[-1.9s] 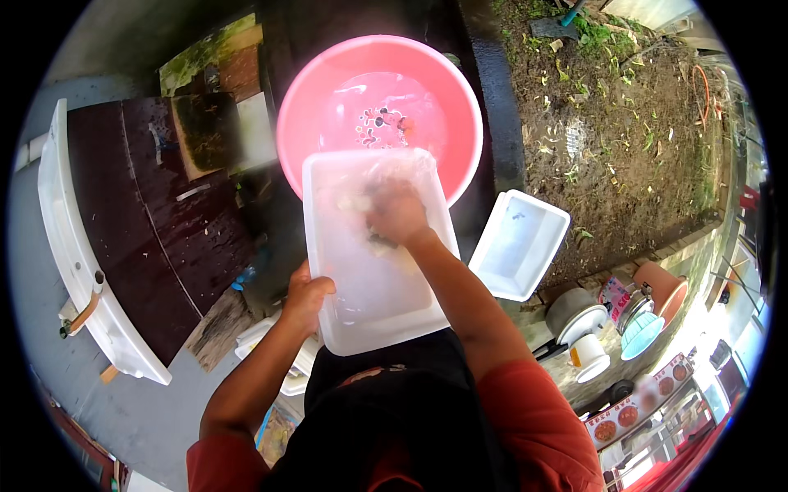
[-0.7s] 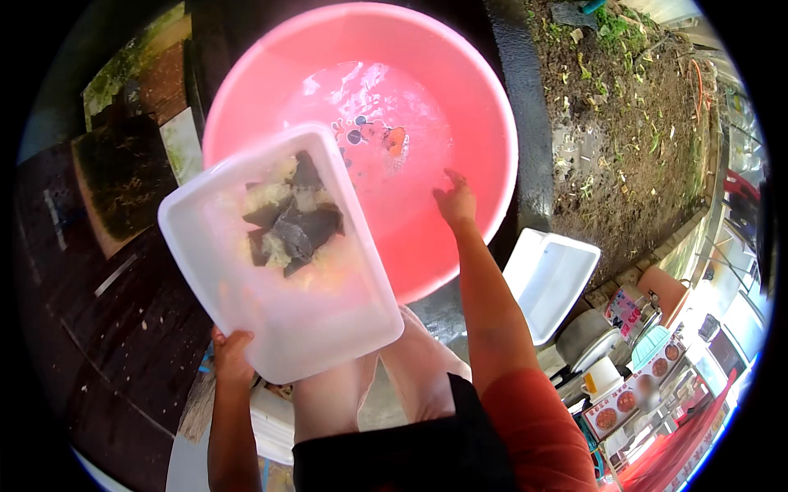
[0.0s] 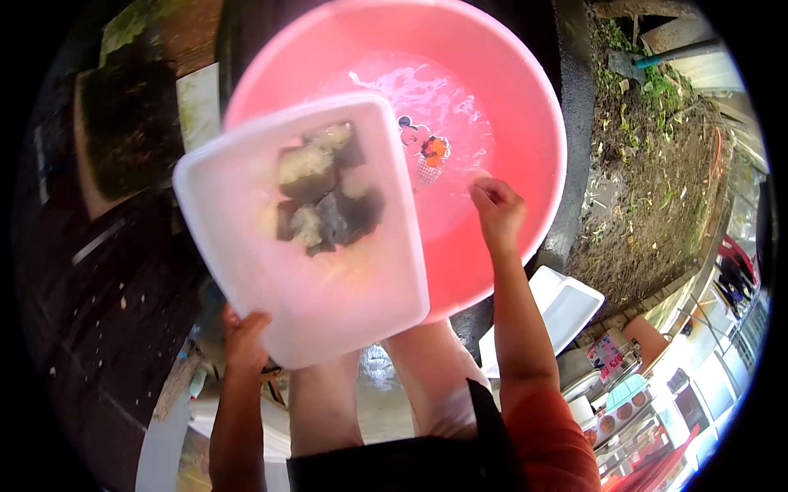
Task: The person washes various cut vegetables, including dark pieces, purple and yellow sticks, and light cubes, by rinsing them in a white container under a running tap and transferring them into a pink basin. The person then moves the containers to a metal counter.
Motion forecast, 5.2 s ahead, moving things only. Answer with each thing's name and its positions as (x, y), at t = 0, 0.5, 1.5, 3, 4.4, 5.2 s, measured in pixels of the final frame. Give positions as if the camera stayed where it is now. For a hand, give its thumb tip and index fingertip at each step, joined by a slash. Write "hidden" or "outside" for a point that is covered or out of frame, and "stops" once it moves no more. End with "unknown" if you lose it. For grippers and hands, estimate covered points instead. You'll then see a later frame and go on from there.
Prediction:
white rectangular plastic tub: (308, 230) (373, 324) (422, 396) (420, 406) (392, 432) (380, 462)
dark and pale food pieces: (325, 197) (381, 278) (449, 373) (409, 363) (361, 379) (341, 390)
left hand: (264, 318)/(251, 286) (319, 404)/(310, 366) (340, 450)/(343, 416) (365, 461)/(359, 405) (343, 467)/(311, 401) outside/(287, 427)
right hand: (475, 189)/(477, 189) (409, 279)/(435, 213) (421, 343)/(429, 314) (388, 326)/(393, 296) (340, 352)/(341, 319) (313, 369)/(314, 336)

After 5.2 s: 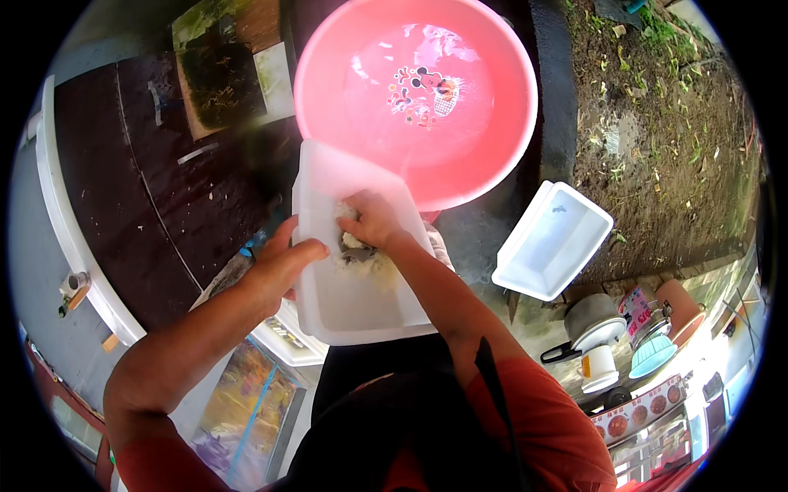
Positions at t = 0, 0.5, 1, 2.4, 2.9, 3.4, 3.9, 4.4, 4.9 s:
white rectangular plastic tub: (363, 250) (353, 257) (306, 242) (211, 184) (253, 107) (303, 117) (321, 113) (330, 102) (317, 179)
dark and pale food pieces: (362, 244) (363, 242) (280, 231) (205, 184) (241, 124) (277, 124) (291, 122) (302, 110) (290, 155)
left hand: (323, 251)/(311, 219) (303, 273)/(300, 233) (265, 296)/(260, 252) (59, 270)/(66, 271) (58, 268)/(63, 268) (59, 266)/(65, 264) (59, 268)/(63, 266) (61, 266)/(61, 262) (70, 274)/(65, 265)
right hand: (343, 221)/(347, 199) (342, 222)/(346, 197) (288, 264)/(271, 248) (274, 317)/(288, 241) (324, 291)/(353, 191) (347, 304)/(384, 205) (354, 285)/(389, 194) (358, 271)/(407, 194) (351, 320)/(376, 251)

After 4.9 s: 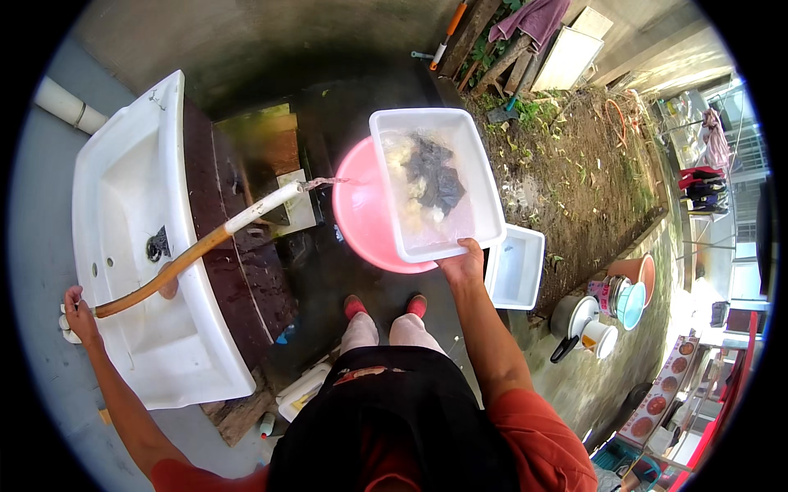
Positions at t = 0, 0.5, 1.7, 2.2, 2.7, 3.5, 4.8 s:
white rectangular plastic tub: (437, 183) (505, 243) (592, 412) (608, 435) (635, 425) (665, 401) (683, 399)
dark and pale food pieces: (425, 176) (502, 242) (590, 417) (604, 439) (639, 430) (664, 402) (683, 398)
tap handle: (73, 316) (140, 386) hidden hidden hidden hidden hidden
left hand: (80, 302)/(77, 287) (430, 300)/(431, 292) (581, 404)/(582, 405) (606, 424)/(606, 421) (630, 433)/(628, 434) (660, 400)/(659, 400) (683, 389)/(682, 391)
right hand: (461, 242)/(454, 222) (518, 303)/(511, 279) (561, 442)/(559, 429) (585, 460)/(581, 452) (617, 444)/(614, 438) (654, 415)/(652, 412) (674, 406)/(672, 403)

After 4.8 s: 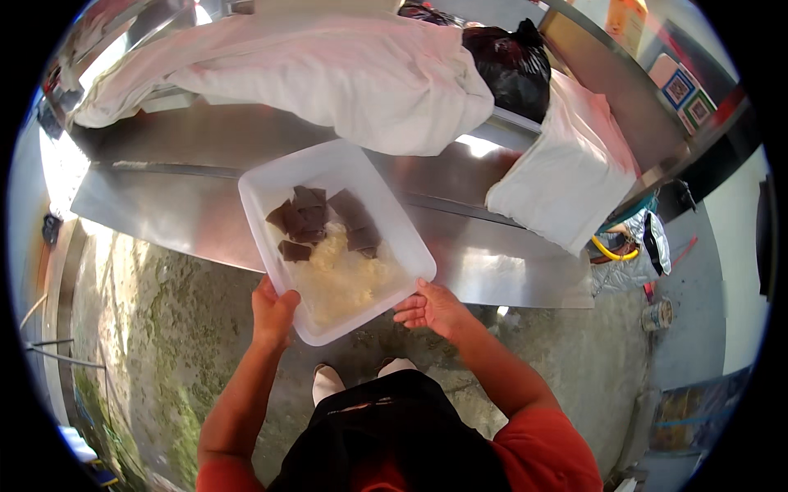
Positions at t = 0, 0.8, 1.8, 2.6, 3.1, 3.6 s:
white rectangular plastic tub: (336, 240) (405, 192) (395, 212) (399, 184) (420, 175) (425, 145)
dark and pale food pieces: (330, 246) (411, 192) (394, 217) (403, 190) (428, 171) hidden
tray covered with white cloth: (566, 166) (566, 158) (579, 153) stops
left hand: (294, 297)/(294, 272) (499, 200)/(490, 172) (344, 212)/(330, 192) (335, 184)/(341, 171) (389, 163)/(389, 152) (383, 165)/(367, 168)
right hand: (413, 283)/(401, 289) (569, 246)/(566, 241) (492, 240)/(487, 223) (441, 228)/(437, 204) (517, 221)/(517, 211) (546, 413)/(542, 410)

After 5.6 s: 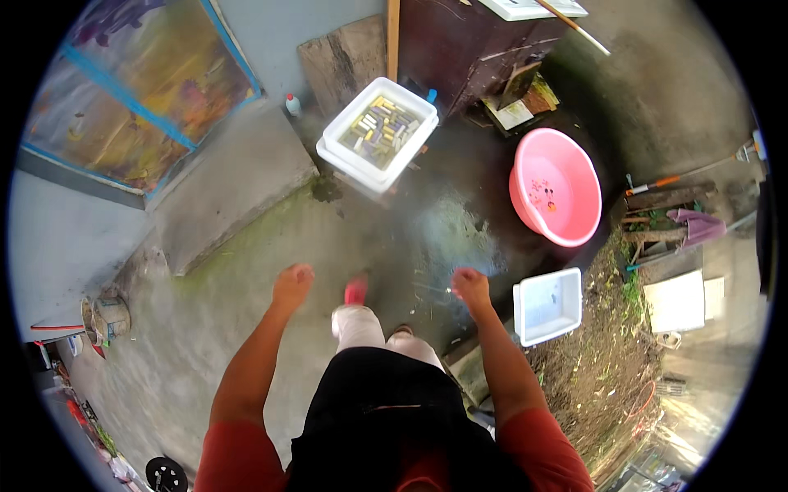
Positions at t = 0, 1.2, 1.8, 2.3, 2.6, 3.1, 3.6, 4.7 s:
white rectangular plastic tub: (378, 130) (467, 138) (570, 174) (606, 183) (624, 208) (621, 248) (619, 256) (616, 250)
purple, yellow and white sticks: (378, 129) (456, 147) (552, 183) (587, 188) (601, 208) (598, 240) (595, 243) (588, 234)
left hand: (308, 276)/(305, 270) (408, 138)/(411, 135) (526, 174)/(526, 176) (575, 176)/(576, 178) (598, 198)/(597, 200) (605, 233)/(601, 234) (610, 238)/(603, 236) (614, 235)/(607, 229)
right hand: (453, 276)/(453, 273) (470, 211)/(477, 204) (570, 221)/(575, 214) (597, 200)/(607, 196) (602, 208)/(610, 219) (598, 235)/(604, 248) (596, 238)/(597, 252) (592, 226)/(585, 241)

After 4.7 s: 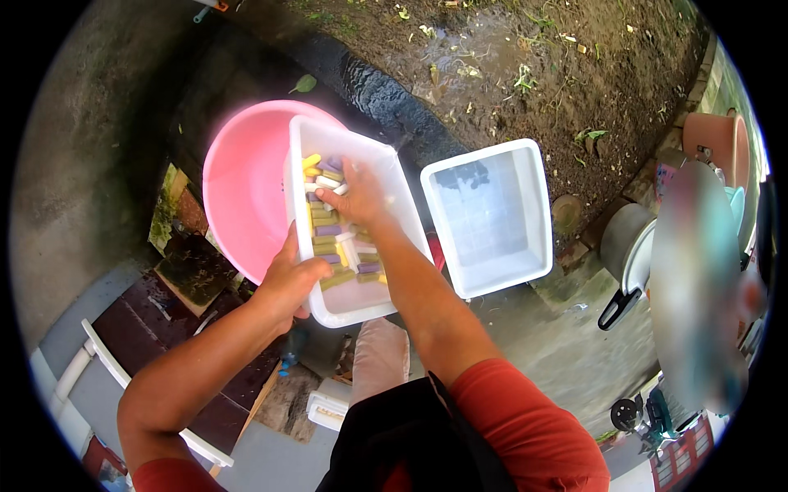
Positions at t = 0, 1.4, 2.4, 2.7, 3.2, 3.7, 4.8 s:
white rectangular plastic tub: (357, 221) (486, 276) (453, 314) (325, 345) (170, 350) (156, 342) (165, 337)
purple, yellow and white sticks: (341, 224) (498, 231) (487, 210) stops
left hand: (326, 267)/(312, 224) (492, 270)/(458, 261) (406, 365)/(414, 339) (311, 409)/(316, 378) (161, 445)/(152, 443) (150, 432)/(156, 432) (191, 437)/(179, 430)
right hand: (318, 194)/(350, 161) (493, 314)/(496, 310) (450, 390)/(466, 363) (404, 421)/(420, 365) (218, 411)/(204, 375) (200, 401)/(186, 365) (205, 392)/(195, 363)

